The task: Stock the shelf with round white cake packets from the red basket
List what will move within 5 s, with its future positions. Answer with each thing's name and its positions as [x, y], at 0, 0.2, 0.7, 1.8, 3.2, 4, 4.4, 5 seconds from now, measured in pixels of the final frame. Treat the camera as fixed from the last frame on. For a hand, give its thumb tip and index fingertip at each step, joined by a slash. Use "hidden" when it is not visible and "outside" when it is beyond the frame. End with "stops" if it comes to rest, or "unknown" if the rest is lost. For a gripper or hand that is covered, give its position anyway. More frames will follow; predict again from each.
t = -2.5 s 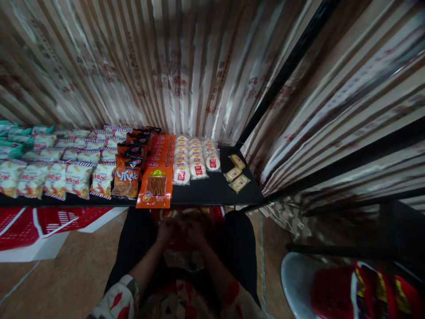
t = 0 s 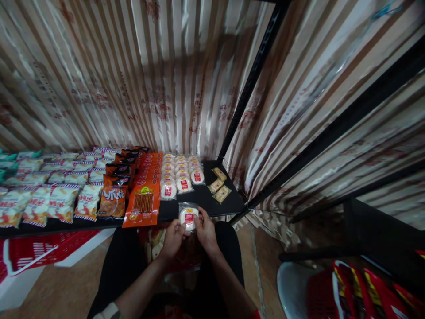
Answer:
round white cake packet with red label: [189, 218] [191, 216] [198, 205] [201, 183] stops
left hand: [187, 224]/[187, 224] [188, 221]/[188, 223] [190, 214]/[190, 207] [196, 191]/[196, 185] [196, 194]/[197, 187] [197, 198]/[198, 188] [199, 206]/[202, 196] [192, 229]/[196, 221]
right hand: [196, 215]/[197, 208] [198, 213]/[199, 205] [205, 201]/[206, 196] [208, 182]/[207, 179] [205, 187]/[205, 181] [205, 190]/[204, 182] [205, 195]/[202, 189] [196, 221]/[186, 213]

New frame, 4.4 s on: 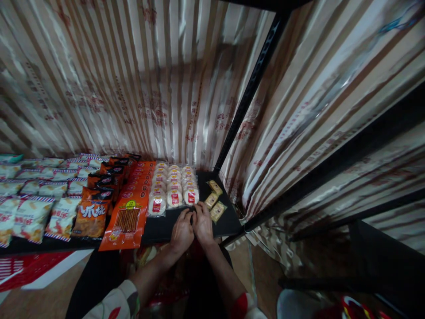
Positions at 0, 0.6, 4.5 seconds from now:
left hand: [188, 226]/[193, 214] [178, 255]/[184, 245] [152, 290]/[161, 286]
right hand: [197, 213]/[193, 205] [184, 244]/[174, 234] unknown

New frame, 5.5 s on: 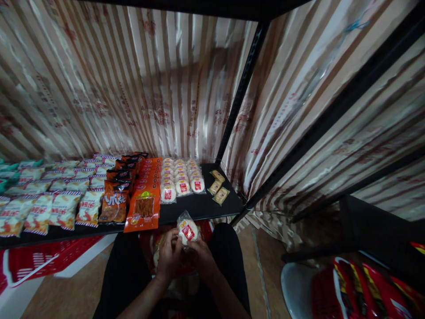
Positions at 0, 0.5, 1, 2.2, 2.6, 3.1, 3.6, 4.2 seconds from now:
round white cake packet with red label: [188, 230] [185, 226] [186, 217] [186, 195] stops
left hand: [180, 237]/[180, 233] [179, 228]/[178, 228] [179, 217]/[180, 215] [181, 213]/[184, 201] [181, 213]/[184, 201] [182, 213]/[185, 202] [182, 217]/[188, 208] [178, 234]/[185, 225]
right hand: [188, 241]/[185, 236] [189, 233]/[189, 230] [193, 219]/[192, 220] [194, 198]/[193, 198] [192, 196]/[191, 195] [191, 200]/[189, 194] [192, 204]/[188, 197] [187, 226]/[177, 220]

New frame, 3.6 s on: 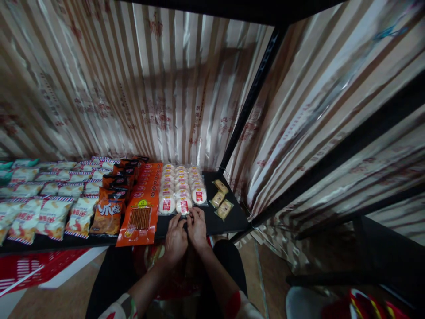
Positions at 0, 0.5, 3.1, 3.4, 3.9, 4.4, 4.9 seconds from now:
round white cake packet with red label: hidden hidden hidden hidden [169, 266] [172, 264] [182, 256]
left hand: [180, 232]/[187, 222] [175, 253]/[183, 242] [151, 270]/[156, 271] [157, 269]/[161, 273] [159, 271]/[163, 276] [160, 266]/[165, 265] [169, 250]/[172, 251]
right hand: [191, 217]/[187, 210] [184, 243]/[175, 236] [168, 268]/[163, 270] [172, 262]/[168, 264] [175, 262]/[174, 260] [180, 262]/[178, 258] [193, 256]/[187, 260]

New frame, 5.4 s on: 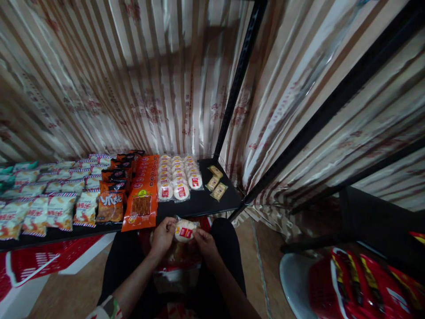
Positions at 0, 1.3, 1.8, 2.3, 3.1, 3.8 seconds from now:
round white cake packet with red label: [185, 231] [194, 217] [198, 208] [201, 195] [198, 187] [197, 185]
left hand: [173, 225]/[176, 223] [189, 215]/[189, 207] [193, 206]/[190, 196] [195, 203]/[197, 195] stops
right hand: [193, 229]/[191, 238] [195, 225]/[200, 213] [196, 218]/[204, 202] [198, 202]/[207, 191] [196, 193]/[202, 184] [199, 193]/[202, 185]

